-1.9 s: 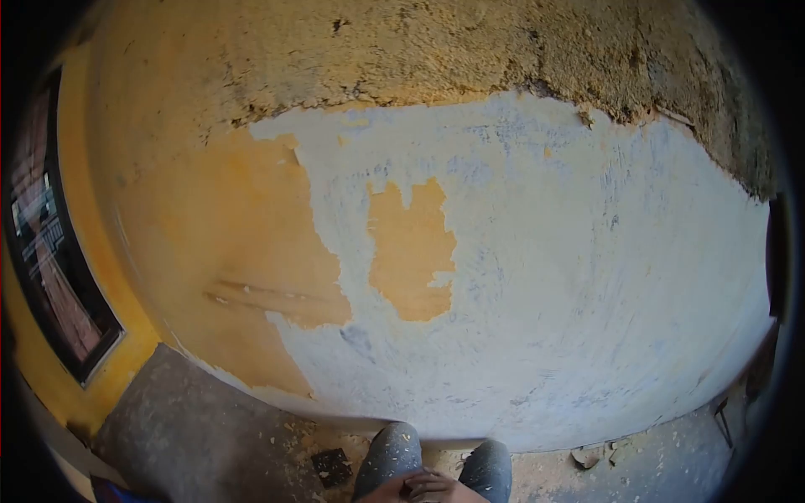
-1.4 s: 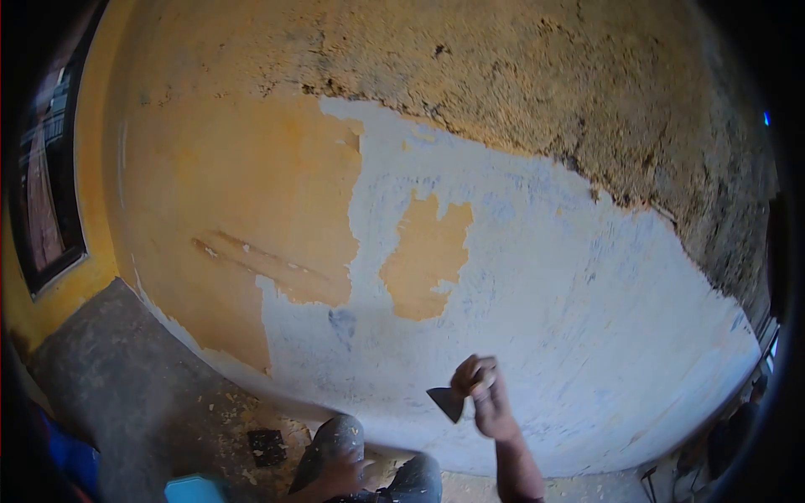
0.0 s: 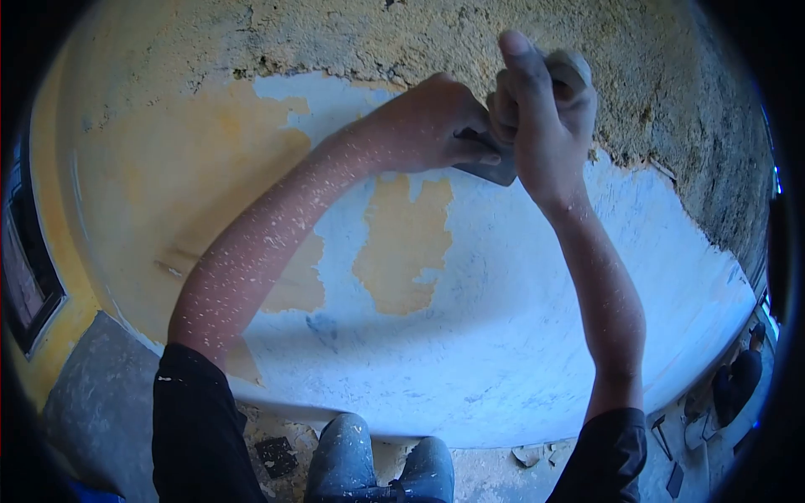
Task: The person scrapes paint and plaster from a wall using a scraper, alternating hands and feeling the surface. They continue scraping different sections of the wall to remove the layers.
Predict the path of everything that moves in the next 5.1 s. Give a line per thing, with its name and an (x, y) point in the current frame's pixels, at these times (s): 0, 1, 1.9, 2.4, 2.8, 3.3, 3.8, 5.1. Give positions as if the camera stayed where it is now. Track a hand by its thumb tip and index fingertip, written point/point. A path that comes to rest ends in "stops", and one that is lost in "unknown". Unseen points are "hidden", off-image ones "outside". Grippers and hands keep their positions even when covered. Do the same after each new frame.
wide metal paint scraper: (501, 151) (490, 152) (490, 170) (488, 198) (515, 286) (407, 475) (413, 365) (431, 358)
left hand: (485, 161)/(484, 142) (488, 159)/(484, 141) (481, 169)/(485, 155) (479, 188)/(477, 174) (485, 276)/(484, 267) (410, 452)/(409, 436) (411, 351)/(418, 349) (429, 332)/(438, 340)
right hand: (507, 32)/(544, 92) (506, 52)/(541, 113) (516, 51)/(544, 99) (501, 94)/(522, 131) (628, 236)/(599, 286) (429, 481)/(428, 476) (424, 392)/(412, 406) (442, 381)/(431, 394)

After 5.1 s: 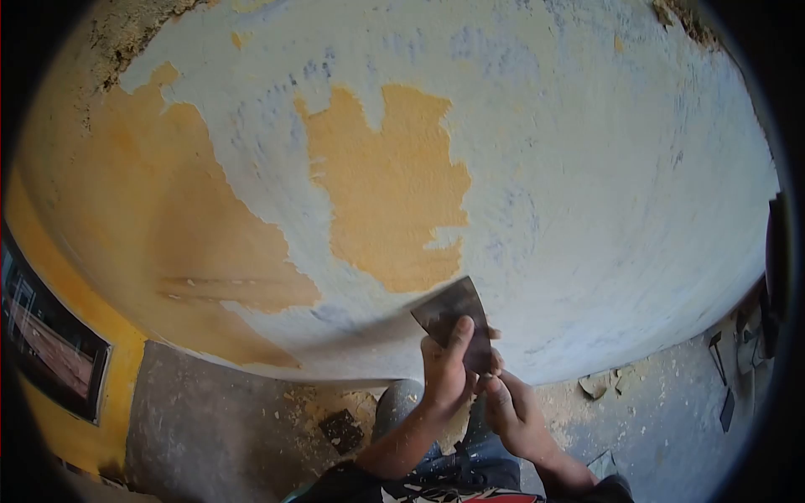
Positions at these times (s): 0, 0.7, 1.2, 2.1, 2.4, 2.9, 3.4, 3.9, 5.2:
wide metal paint scraper: (473, 345) (479, 337) (476, 325) (487, 332) (492, 335) (481, 312) (485, 312) (489, 312) (501, 282)
left hand: (463, 312)/(480, 315) (463, 306)/(481, 306) (459, 298)/(479, 297) (471, 300)/(495, 299) (475, 298)/(496, 296) (461, 275)/(484, 272) (466, 269)/(486, 267) (466, 262)/(493, 265) (472, 229)/(496, 233)
right hand: (490, 376)/(478, 388) (495, 371)/(489, 386) (496, 362)/(488, 374) (511, 373)/(499, 388) (515, 371)/(507, 390) (505, 360)/(495, 381) (506, 359)/(492, 369) (509, 359)/(493, 374) (529, 331)/(509, 351)

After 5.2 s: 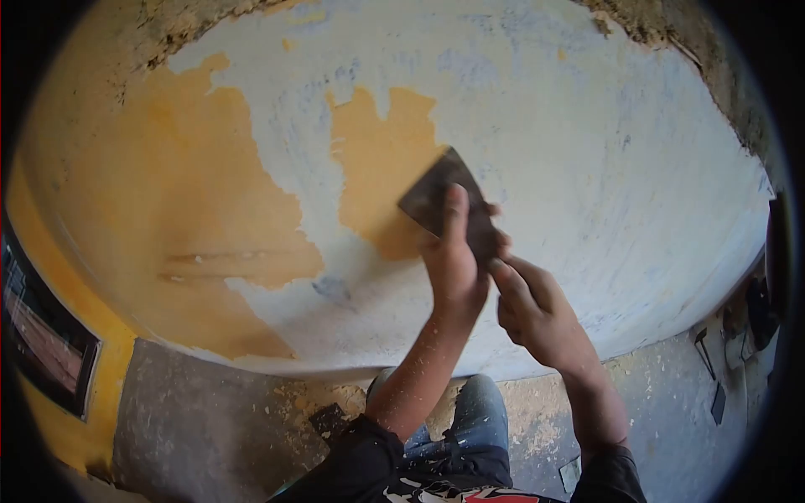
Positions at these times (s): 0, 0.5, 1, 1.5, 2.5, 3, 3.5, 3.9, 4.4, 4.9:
wide metal paint scraper: (477, 233) (404, 343) (409, 323) (404, 314) stops
left hand: (452, 191)/(472, 199) (391, 317)/(409, 313) (397, 288)/(413, 299) (390, 278)/(401, 289) (387, 278)/(401, 291) (373, 268)/(395, 286) (372, 275)/(392, 290) (377, 273)/(394, 288) stops
right hand: (501, 268)/(487, 293) (415, 383)/(409, 388) (422, 363)/(409, 366) (417, 348)/(401, 354) (415, 352)/(405, 367) (411, 348)/(404, 365) stops

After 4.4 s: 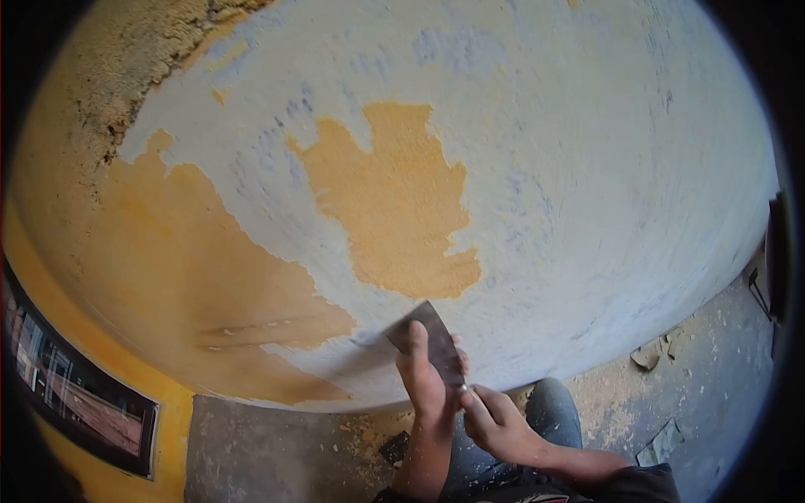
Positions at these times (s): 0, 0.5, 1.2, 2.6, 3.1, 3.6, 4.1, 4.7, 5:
wide metal paint scraper: (447, 362) (450, 362) (473, 354) (534, 329) (531, 329) (522, 328) (524, 335) (511, 337) (497, 338)
left hand: (409, 322)/(437, 332) (409, 321)/(442, 333) (439, 317)/(464, 325) (493, 315)/(507, 299) (494, 312)/(506, 297) (477, 312)/(495, 304) (487, 316)/(501, 304) (476, 317)/(492, 304) (457, 320)/(475, 304)
right hand: (462, 397)/(461, 414) (467, 396)/(465, 413) (491, 389)/(486, 409) (575, 360)/(568, 335) (571, 361)/(561, 335) (555, 361)/(543, 337) (554, 368)/(545, 340) (544, 371)/(535, 344) (537, 372)/(527, 347)

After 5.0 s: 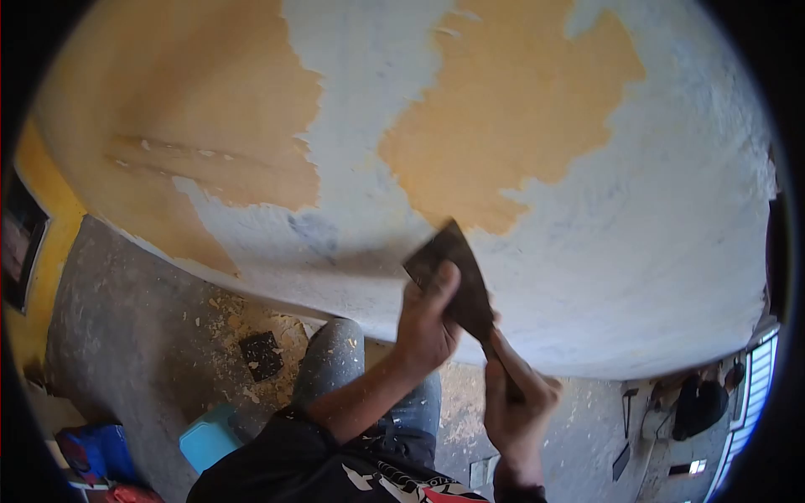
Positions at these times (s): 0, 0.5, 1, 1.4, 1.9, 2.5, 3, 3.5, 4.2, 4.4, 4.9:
wide metal paint scraper: (472, 309) (476, 316) (474, 310) (479, 322) (466, 321) (470, 320) (466, 318) (476, 324) (431, 381) (395, 415) (474, 400)
left hand: (442, 266)/(466, 259) (455, 277)/(474, 269) (443, 264)/(461, 261) (438, 269)/(462, 271) (442, 277)/(454, 266) (430, 263)/(447, 258) (431, 266)/(450, 257) (447, 279)/(464, 267) (410, 353)/(409, 334) (386, 387)/(385, 373) (303, 376)/(297, 361)
right hand: (490, 365)/(494, 335) (490, 372)/(497, 340) (489, 363)/(496, 330) (494, 369)/(506, 334) (483, 375)/(489, 340) (483, 368)/(491, 335) (482, 364)/(488, 335) (487, 371)/(497, 340) (457, 419)/(454, 408) (407, 445)/(399, 451) (462, 432)/(457, 429)

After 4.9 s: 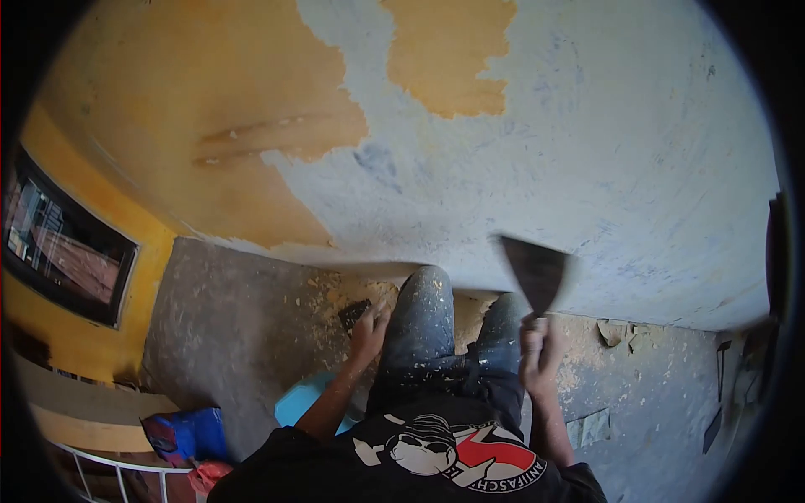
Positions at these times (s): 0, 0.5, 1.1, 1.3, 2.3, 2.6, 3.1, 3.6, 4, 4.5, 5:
wide metal paint scraper: (538, 292) (513, 349) (508, 333) (519, 324) (459, 182) (455, 176) (466, 176) (478, 182) (485, 176) (490, 158) (496, 163)
left hand: (390, 313)/(386, 304) (433, 358)/(443, 339) (426, 333)/(432, 312) (444, 364)/(460, 344) (443, 140)/(457, 153) (441, 130)/(459, 148) (455, 127)/(468, 147) (469, 135)/(483, 157) (470, 129)/(487, 151) (467, 106)/(493, 132) (477, 110)/(495, 134)
right hand: (529, 326)/(527, 329) (514, 370)/(509, 382) (509, 361)/(518, 369) (513, 352)/(517, 362) (453, 233)/(442, 235) (452, 231)/(441, 235) (463, 225)/(451, 233) (477, 228)/(465, 243) (484, 225)/(467, 239) (493, 208)/(479, 215) (500, 209)/(486, 227)

